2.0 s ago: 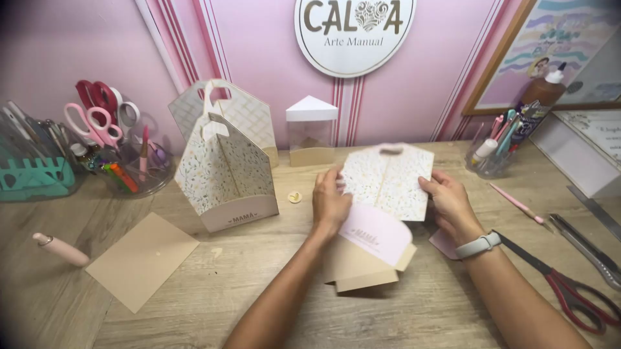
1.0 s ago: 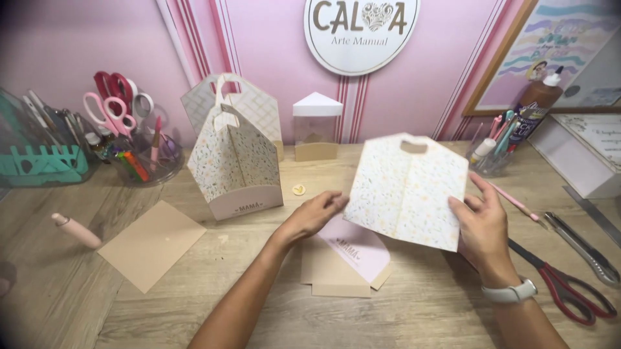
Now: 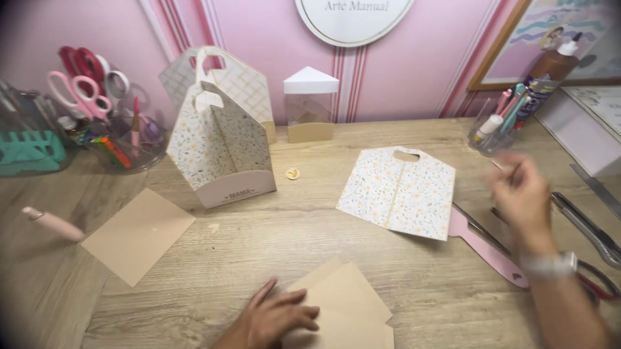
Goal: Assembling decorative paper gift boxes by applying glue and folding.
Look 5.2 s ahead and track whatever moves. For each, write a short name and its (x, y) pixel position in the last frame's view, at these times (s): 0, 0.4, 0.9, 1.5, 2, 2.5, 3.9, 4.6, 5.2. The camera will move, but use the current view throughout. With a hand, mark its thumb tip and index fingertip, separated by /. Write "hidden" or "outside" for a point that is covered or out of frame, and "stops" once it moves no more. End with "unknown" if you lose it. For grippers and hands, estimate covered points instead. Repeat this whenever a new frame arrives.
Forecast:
kraft box base with pink MAMÁ label: (342, 310) (336, 314) (327, 310) (322, 303) stops
white glue pen with yellow tip: (488, 128) (489, 124) (488, 124) (392, 269) (385, 281) (382, 285) (346, 243) (345, 236) (361, 249)
left hand: outside/(314, 328) outside/(350, 340) (366, 337)/(347, 322) (358, 325)/(352, 292) (357, 331)/(358, 292) (355, 327)/(355, 291) (357, 322)/(354, 290) stops
right hand: (482, 175)/(495, 158) (479, 123)/(505, 124) (483, 118)/(499, 122) (394, 287)/(386, 265) (380, 288)/(385, 288) (377, 292)/(382, 291) (340, 250)/(350, 250) (339, 241)/(349, 242) (354, 254)/(367, 258)

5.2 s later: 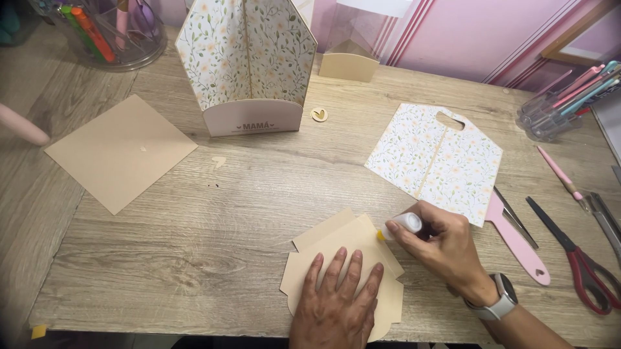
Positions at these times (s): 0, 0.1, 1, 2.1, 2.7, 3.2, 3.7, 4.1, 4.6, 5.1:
white glue pen with yellow tip: (402, 226) (405, 232) (422, 264) (392, 216) (386, 206) (373, 204) (363, 201) (343, 207) (313, 223) (314, 236)
right hand: (388, 228)/(401, 235) (392, 236)/(400, 239) (408, 270)/(415, 269) (381, 219)/(391, 222) (374, 209)/(386, 213) (361, 208)/(372, 212) (352, 203)/(366, 207) (332, 210)/(347, 215) (301, 229)/(317, 226) (301, 246)/(320, 243)

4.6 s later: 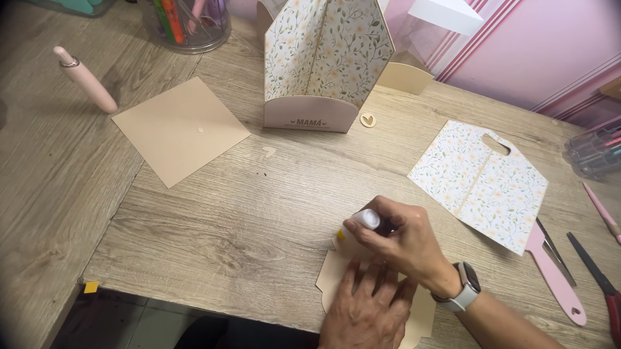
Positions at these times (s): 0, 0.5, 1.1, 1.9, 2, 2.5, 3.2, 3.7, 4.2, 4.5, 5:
white glue pen with yellow tip: (359, 224) (360, 237) (376, 234) (418, 217) (417, 214) (416, 209) (403, 213) (391, 220) (387, 228) (380, 223) (362, 235)
right hand: (347, 228)/(362, 228) (345, 245)/(364, 244) (363, 241)/(372, 237) (400, 221)/(414, 226) (398, 219)/(406, 217) (400, 210)/(412, 216) (391, 215)/(403, 219) (384, 224)/(387, 222) (374, 234)/(379, 231) (366, 230)/(373, 225) (353, 242)/(363, 239)

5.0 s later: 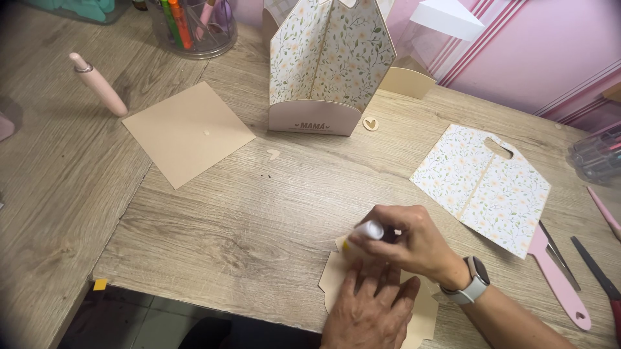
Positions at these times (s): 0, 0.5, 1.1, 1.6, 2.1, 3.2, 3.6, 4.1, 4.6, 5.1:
floral paper box panel with handle cutout: (482, 187) (482, 187) (482, 187) (482, 187) (476, 184) (556, 233) (541, 256) (490, 247) (485, 258) (470, 256)
kraft box base with pink MAMÁ label: (378, 283) (379, 285) (371, 263) (379, 264) (384, 278) (456, 319) (407, 285) (384, 267) (376, 277) (375, 287)
white glue pen with yellow tip: (364, 235) (355, 232) outside (609, 160) stops
left hand: (410, 309)/(416, 277) (410, 306)/(417, 277) (401, 308)/(402, 281) (410, 309)/(411, 277) (431, 338)/(415, 282) (451, 266)/(466, 240) (404, 325)/(408, 282) (411, 315)/(410, 274) (395, 332)/(400, 317) (385, 323)/(358, 249)
right hand: (356, 243)/(365, 240) (346, 240)/(355, 235) outside outside (515, 184)/(566, 153) (478, 291)/(516, 247) (496, 289)/(548, 255) (403, 294)/(496, 262) (419, 316)/(501, 267) (403, 301)/(485, 259)

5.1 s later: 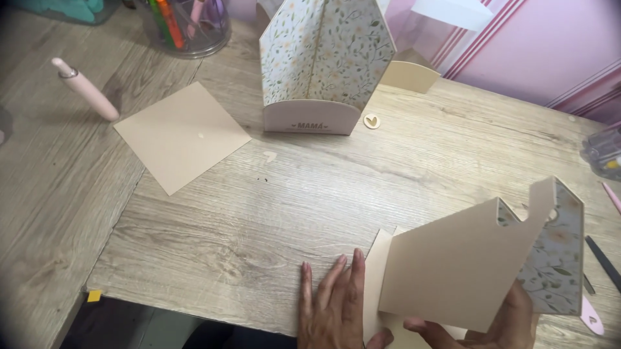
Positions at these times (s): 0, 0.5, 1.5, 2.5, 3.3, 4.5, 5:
floral paper box panel with handle cutout: (475, 264) (476, 265) (478, 259) (460, 253) (448, 249) (462, 251) (456, 250)
kraft box base with pink MAMÁ label: (376, 296) (380, 311) (404, 337) (425, 323) (416, 316) (410, 321) (408, 318)
left hand: (388, 331)/(357, 257) (393, 335)/(359, 255) (399, 314)/(382, 250) (388, 267)/(386, 234) (376, 263)/(385, 234) (375, 272)/(384, 240) (364, 273)/(380, 243)
right hand: (406, 311)/(492, 266) (400, 314)/(485, 260) (384, 304)/(486, 265) (452, 321)/(561, 323) (437, 298)/(444, 272) (430, 278)/(444, 302) (437, 288)/(464, 335)

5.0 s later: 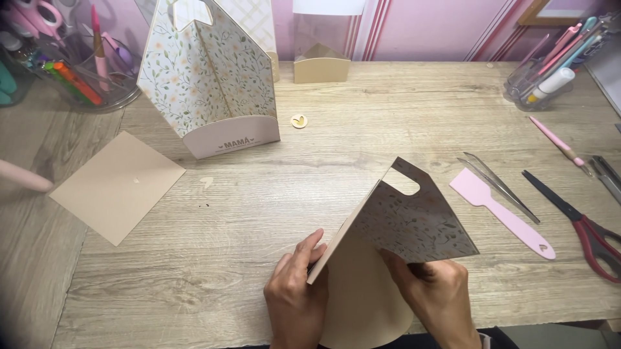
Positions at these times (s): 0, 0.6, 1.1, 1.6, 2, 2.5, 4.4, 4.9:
left hand: (316, 265)/(319, 234) (287, 292)/(313, 252) (301, 282)/(314, 255) (299, 315)/(295, 239) (299, 279)/(288, 258) (304, 275)/(278, 256) (296, 279)/(278, 244) (301, 269)/(287, 236)
right hand: (387, 259)/(418, 296) (386, 265)/(395, 268) (406, 280)/(398, 267) (397, 279)/(404, 280) (393, 275)/(409, 285) (388, 268)/(417, 290) (386, 281)/(382, 238) (375, 282)/(375, 256)

